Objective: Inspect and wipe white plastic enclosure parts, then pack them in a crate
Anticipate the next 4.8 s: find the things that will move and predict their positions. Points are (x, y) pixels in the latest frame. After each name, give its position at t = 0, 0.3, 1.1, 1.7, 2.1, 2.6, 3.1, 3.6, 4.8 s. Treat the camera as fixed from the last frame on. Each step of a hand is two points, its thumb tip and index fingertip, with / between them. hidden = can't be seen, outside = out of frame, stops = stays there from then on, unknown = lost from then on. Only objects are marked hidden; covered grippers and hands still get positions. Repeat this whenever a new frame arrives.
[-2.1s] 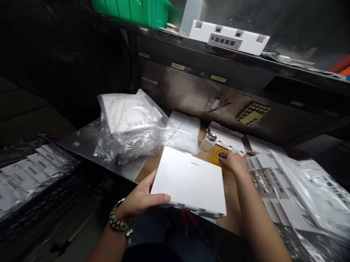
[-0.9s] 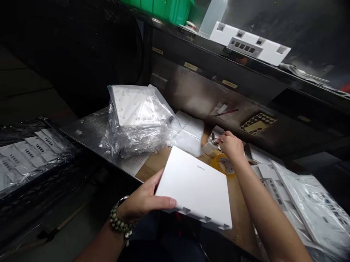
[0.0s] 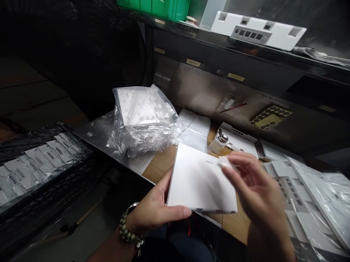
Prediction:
white plastic Huawei enclosure cover: (202, 180) (205, 179) (211, 186) (212, 186) (212, 187) (213, 187) (214, 188) (215, 189) (219, 192)
small white wiping cloth: (223, 162) (192, 186) (193, 189) (195, 191) (194, 191) (195, 193) (197, 195) (199, 195) (200, 195)
left hand: (193, 212)/(189, 167) (203, 223)/(197, 172) (201, 241)/(211, 180) (205, 243)/(212, 184) (205, 244)/(212, 184) (205, 241)/(214, 187) (208, 245)/(217, 191) stops
right hand: (224, 166)/(225, 160) (198, 193)/(199, 185) (198, 194)/(199, 190) (200, 196)/(199, 192) (201, 196)/(199, 192) (202, 196)/(199, 193) (204, 197)/(201, 194) (206, 200)/(204, 195) (205, 202)/(204, 195)

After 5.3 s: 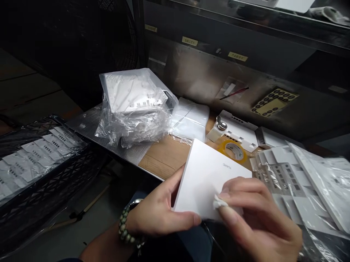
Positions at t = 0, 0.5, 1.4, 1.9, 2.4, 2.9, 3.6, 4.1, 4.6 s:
small white wiping cloth: (219, 202) (186, 187) (186, 189) (187, 190) (221, 207) (240, 202) (179, 184) (181, 186) (219, 177)
left hand: (207, 221)/(206, 165) (210, 233)/(210, 164) (212, 233)/(209, 163) (207, 232)/(210, 165) (205, 224)/(205, 168) (198, 222)/(203, 170) (199, 222)/(204, 166) (205, 228)/(209, 170) (199, 216)/(202, 166)
right hand: (218, 201)/(218, 200) (194, 197)/(189, 193) (193, 194)/(189, 190) (195, 194)/(189, 191) (220, 202)/(219, 206) (234, 204)/(236, 198) (187, 193)/(182, 187) (187, 193)/(182, 188) (221, 183)/(227, 177)

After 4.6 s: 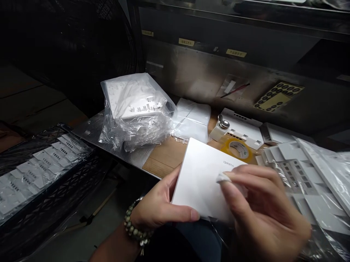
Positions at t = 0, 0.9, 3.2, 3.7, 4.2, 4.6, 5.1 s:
white plastic Huawei enclosure cover: (211, 182) (215, 169) hidden (193, 154) (196, 150) (192, 149) (190, 152)
small white wiping cloth: (223, 178) (298, 191) (235, 151) stops
small white eraser block: hidden hidden hidden (320, 132) (259, 193) (243, 196) (233, 198)
left hand: (204, 220)/(205, 167) (191, 193)/(189, 158) unknown
right hand: (224, 184)/(230, 178) (321, 188)/(305, 187) (230, 73)/(235, 75) (307, 127)/(321, 117) (257, 199)/(263, 187) (240, 198)/(246, 191) (237, 200)/(243, 194)

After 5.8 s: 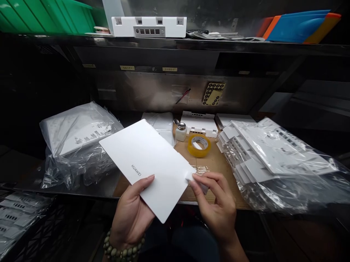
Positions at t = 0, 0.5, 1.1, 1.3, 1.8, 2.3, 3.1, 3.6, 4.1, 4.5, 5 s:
white plastic Huawei enclosure cover: (149, 167) (156, 169) (152, 166) (149, 165) (149, 165) (151, 166) (163, 173) (160, 165) (176, 159) (171, 157) (168, 155)
small white eraser block: (194, 180) (218, 175) (190, 183) (193, 178) (187, 187) (193, 180) (229, 172) (223, 179) (228, 187) (203, 183) (194, 182)
left hand: (153, 175)/(146, 161) (153, 172)/(151, 161) (159, 172)/(152, 158) (159, 172)/(151, 158) (160, 174)/(151, 158) (160, 175)/(152, 161) (157, 174)/(159, 166) (157, 170)/(159, 158) (166, 159)/(176, 155) (168, 162)/(174, 151) (169, 163)/(170, 151)
right hand: (194, 186)/(193, 178) (219, 183)/(221, 172) (193, 187)/(192, 181) (194, 187)/(193, 182) (193, 188)/(193, 183) (194, 188)/(194, 183) (226, 177)/(234, 171) (221, 184)/(229, 175) (224, 192)/(234, 184) (200, 188)/(206, 181) (194, 189)/(197, 186)

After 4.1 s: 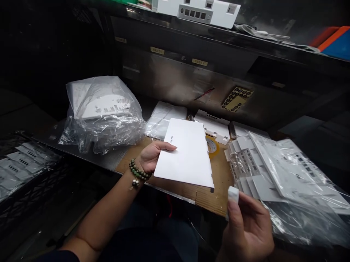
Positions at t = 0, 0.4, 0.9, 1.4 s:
white plastic Huawei enclosure cover: (185, 153) (183, 149) (180, 147) (179, 147)
small white eraser block: (234, 195) (209, 183) (199, 180) (191, 184)
left hand: (176, 150)/(186, 149) (179, 154)/(186, 144) (181, 154)/(183, 143) (181, 154)/(181, 140)
right hand: (228, 199)/(241, 194) (204, 187)/(212, 182) (197, 187)/(201, 184) (195, 188)/(199, 186)

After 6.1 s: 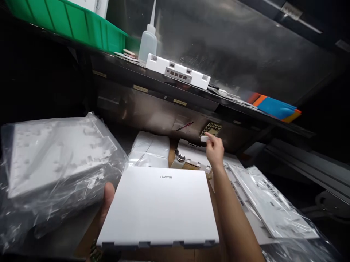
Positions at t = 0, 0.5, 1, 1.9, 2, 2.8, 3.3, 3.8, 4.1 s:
white plastic Huawei enclosure cover: hidden hidden (151, 208) (156, 212) (158, 215) (156, 221) (148, 218) (144, 216) (146, 214)
small white wiping cloth: hidden hidden hidden (194, 182) (193, 178) outside outside outside outside
small white eraser block: (204, 138) (186, 120) hidden hidden hidden hidden hidden hidden hidden
right hand: (210, 140)/(208, 133) (187, 117)/(190, 116) (194, 144)/(187, 147) (198, 181)/(197, 180) (192, 182)/(192, 180) outside outside outside outside

